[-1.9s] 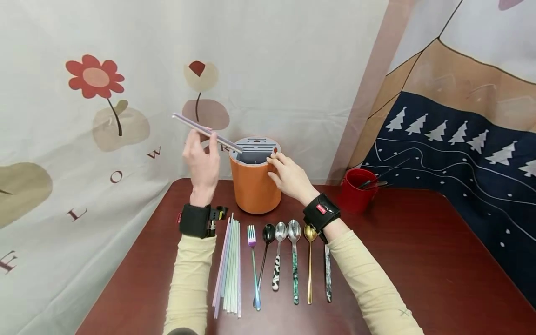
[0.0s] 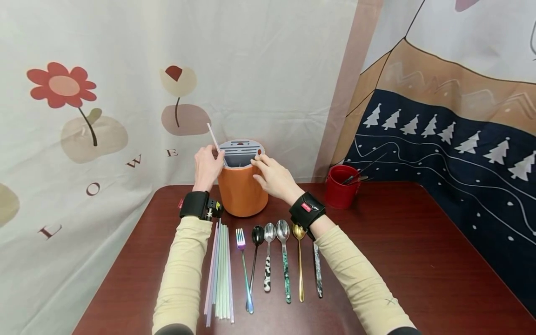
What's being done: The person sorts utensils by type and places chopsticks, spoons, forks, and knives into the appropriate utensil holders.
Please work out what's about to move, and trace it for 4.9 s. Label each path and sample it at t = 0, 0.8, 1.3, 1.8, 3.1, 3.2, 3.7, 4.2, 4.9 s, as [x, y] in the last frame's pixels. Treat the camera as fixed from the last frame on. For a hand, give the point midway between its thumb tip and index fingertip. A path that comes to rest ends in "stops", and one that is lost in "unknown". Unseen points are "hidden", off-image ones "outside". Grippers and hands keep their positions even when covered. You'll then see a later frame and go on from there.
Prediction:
pinkish purple chopstick pair: [212, 273] [212, 273] [212, 273] [212, 273] [211, 272] [210, 271] [199, 254] [190, 219] [200, 219]
left hand: [222, 152] [212, 190] [208, 252] [208, 262] [209, 263] [209, 260] [196, 245] [190, 220] [200, 220]

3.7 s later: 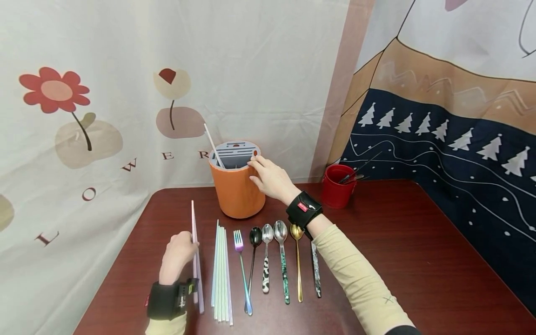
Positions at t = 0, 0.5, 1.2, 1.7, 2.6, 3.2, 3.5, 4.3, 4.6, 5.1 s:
pinkish purple chopstick pair: [197, 257] [187, 221] [197, 221] [192, 210] [192, 142] [206, 143] [208, 146] [212, 150] stops
left hand: [194, 248] [186, 223] [197, 223] [192, 210] [198, 140] [213, 150] [216, 157] [217, 158] [214, 159] [214, 199]

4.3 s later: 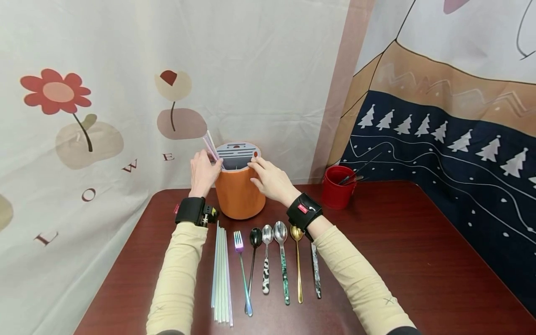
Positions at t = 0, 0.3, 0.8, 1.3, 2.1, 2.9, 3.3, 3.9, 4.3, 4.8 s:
blue-green chopstick pair: [216, 272] [216, 272] [216, 272] [216, 272] [214, 270] [215, 268] [210, 264] [202, 246] [204, 228] [205, 200]
left hand: [217, 159] [214, 160] [215, 200] [209, 254] [212, 260] [212, 257] [210, 254] [200, 242] [204, 225] [206, 200]

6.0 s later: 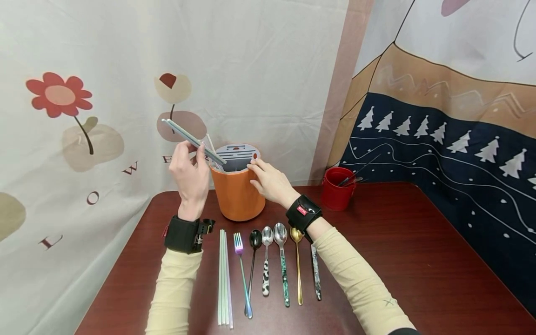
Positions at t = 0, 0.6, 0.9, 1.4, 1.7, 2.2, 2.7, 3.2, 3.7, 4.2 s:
blue-green chopstick pair: [195, 141] [208, 144] [211, 147] [213, 151] [215, 153] [217, 156] [220, 160] stops
left hand: [200, 143] [210, 146] [215, 151] [219, 160] [222, 165] [224, 170] [222, 165] [221, 176] [219, 226] [215, 261]

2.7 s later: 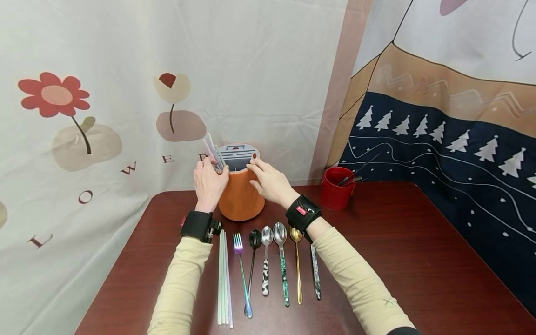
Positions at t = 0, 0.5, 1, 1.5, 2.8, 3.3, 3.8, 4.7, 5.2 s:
light green chopstick pair: [221, 277] [221, 277] [221, 277] [221, 277] [222, 278] [219, 270] [212, 254] [208, 225] [205, 215]
left hand: [221, 165] [221, 176] [219, 227] [215, 261] [219, 262] [217, 254] [207, 243] [206, 219] [205, 212]

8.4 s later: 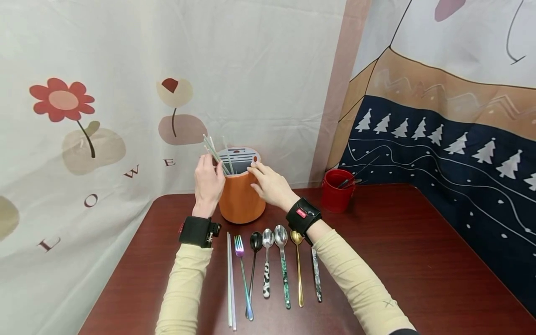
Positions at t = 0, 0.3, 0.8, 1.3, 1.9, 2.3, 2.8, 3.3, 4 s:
left hand: [219, 159] [221, 163] [224, 170] [223, 173] [220, 206] [222, 240] [227, 258] [232, 260] [232, 262]

